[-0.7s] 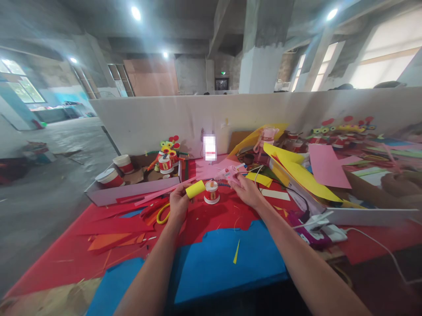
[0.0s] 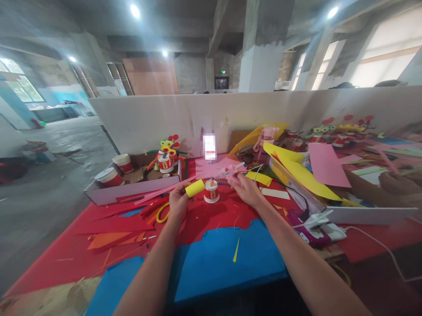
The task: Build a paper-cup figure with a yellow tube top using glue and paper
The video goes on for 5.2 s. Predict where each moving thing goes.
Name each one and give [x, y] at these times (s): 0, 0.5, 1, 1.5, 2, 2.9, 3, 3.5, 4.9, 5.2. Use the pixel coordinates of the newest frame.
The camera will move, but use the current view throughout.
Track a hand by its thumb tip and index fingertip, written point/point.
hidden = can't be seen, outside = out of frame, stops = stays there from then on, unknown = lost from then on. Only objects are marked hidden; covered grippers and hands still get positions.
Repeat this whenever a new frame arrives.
pink glue gun: [230, 172] [231, 172] [231, 172] [231, 172] [232, 172] [234, 170] [235, 170] [235, 170] [248, 180] [243, 184]
right hand: [229, 181]/[230, 181] [230, 180]/[231, 181] [230, 180]/[230, 179] [230, 180]/[231, 179] [231, 179]/[232, 179] [231, 178]/[235, 182] [232, 177]/[235, 182] [232, 177]/[235, 181] [242, 185]/[243, 184] [238, 189]/[238, 189]

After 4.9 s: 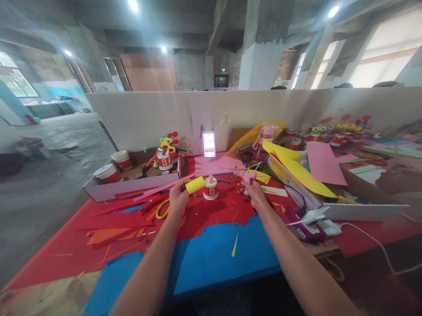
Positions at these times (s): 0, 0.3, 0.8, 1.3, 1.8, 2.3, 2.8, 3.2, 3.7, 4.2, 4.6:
yellow paper tube: [195, 184] [195, 185] [195, 184] [201, 165] [207, 166] [211, 169] [211, 171] [212, 171] [211, 172] stops
left hand: [193, 189]/[193, 182] [193, 190]/[193, 182] [193, 189]/[192, 181] [198, 168]/[198, 161] [201, 168]/[204, 163] [205, 169]/[208, 166] [204, 170]/[207, 167] [204, 171]/[207, 167] [205, 172]/[206, 169] stops
right hand: [241, 182]/[242, 182] [236, 186]/[237, 186] [236, 180]/[239, 181] [209, 179]/[211, 177] [216, 177]/[214, 172] [222, 171]/[218, 170] [221, 172]/[218, 172] [221, 172]/[218, 172] [220, 173]/[217, 173] [218, 174]/[216, 175] [218, 175]/[216, 177]

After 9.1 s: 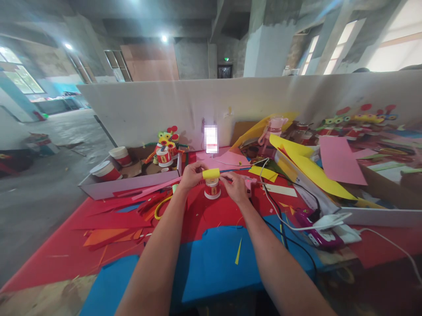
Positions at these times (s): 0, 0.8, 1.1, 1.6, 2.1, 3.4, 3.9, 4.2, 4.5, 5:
left hand: [207, 174]/[208, 172] [207, 174]/[208, 172] [207, 173]/[208, 170] [206, 170]/[207, 167] [195, 169]/[198, 169] [206, 178]/[207, 178] stops
right hand: [221, 177]/[218, 177] [221, 176]/[218, 178] [222, 175]/[218, 176] [223, 174]/[220, 172] [225, 174]/[219, 171] [214, 178]/[215, 172] stops

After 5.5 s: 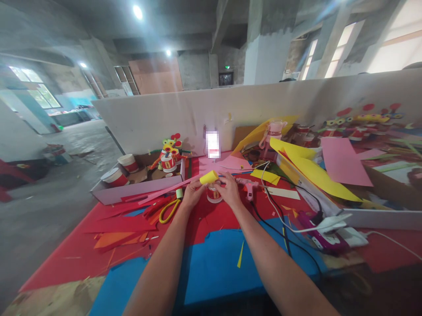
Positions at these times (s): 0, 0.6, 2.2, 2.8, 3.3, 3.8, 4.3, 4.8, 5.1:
left hand: [208, 185]/[210, 185] [209, 185]/[210, 185] [193, 178]/[198, 176] [195, 178]/[199, 177] [190, 178]/[194, 176] [182, 178]/[188, 179] [185, 182]/[189, 183] [171, 187]/[171, 192] [172, 197]/[171, 200]
right hand: [215, 184]/[213, 181] [215, 184]/[212, 181] [214, 191]/[220, 176] [209, 190]/[215, 180] [254, 169]/[246, 170] [225, 185]/[229, 197] [221, 188]/[226, 200] [217, 191]/[221, 201] [216, 192]/[220, 201]

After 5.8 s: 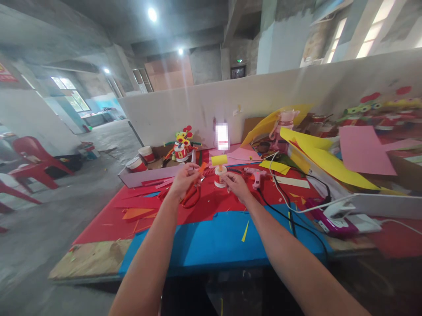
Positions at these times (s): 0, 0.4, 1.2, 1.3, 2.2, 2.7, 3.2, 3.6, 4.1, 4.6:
narrow orange paper strip: [200, 171] [218, 186] [195, 173] [179, 173] [171, 184] stops
wide orange paper piece: [136, 212] [136, 212] [136, 212] [136, 212] [136, 212] [144, 197] [151, 182] [219, 190] [219, 191] [212, 189]
left hand: [201, 173]/[197, 168] [223, 188]/[218, 183] [189, 179]/[187, 187] [174, 178]/[172, 183] [158, 210]/[157, 211] [157, 210]/[153, 214] [155, 175]/[153, 180] [209, 172]/[205, 175] [212, 178]/[211, 182] [207, 178]/[205, 179]
right hand: [222, 174]/[221, 182] [219, 176]/[223, 181] [227, 171]/[227, 175] [226, 172]/[226, 176] [224, 177]/[224, 182] [223, 177]/[223, 182] [220, 178]/[222, 183] [217, 180]/[214, 188] [214, 193]/[216, 196] [213, 194]/[221, 197]

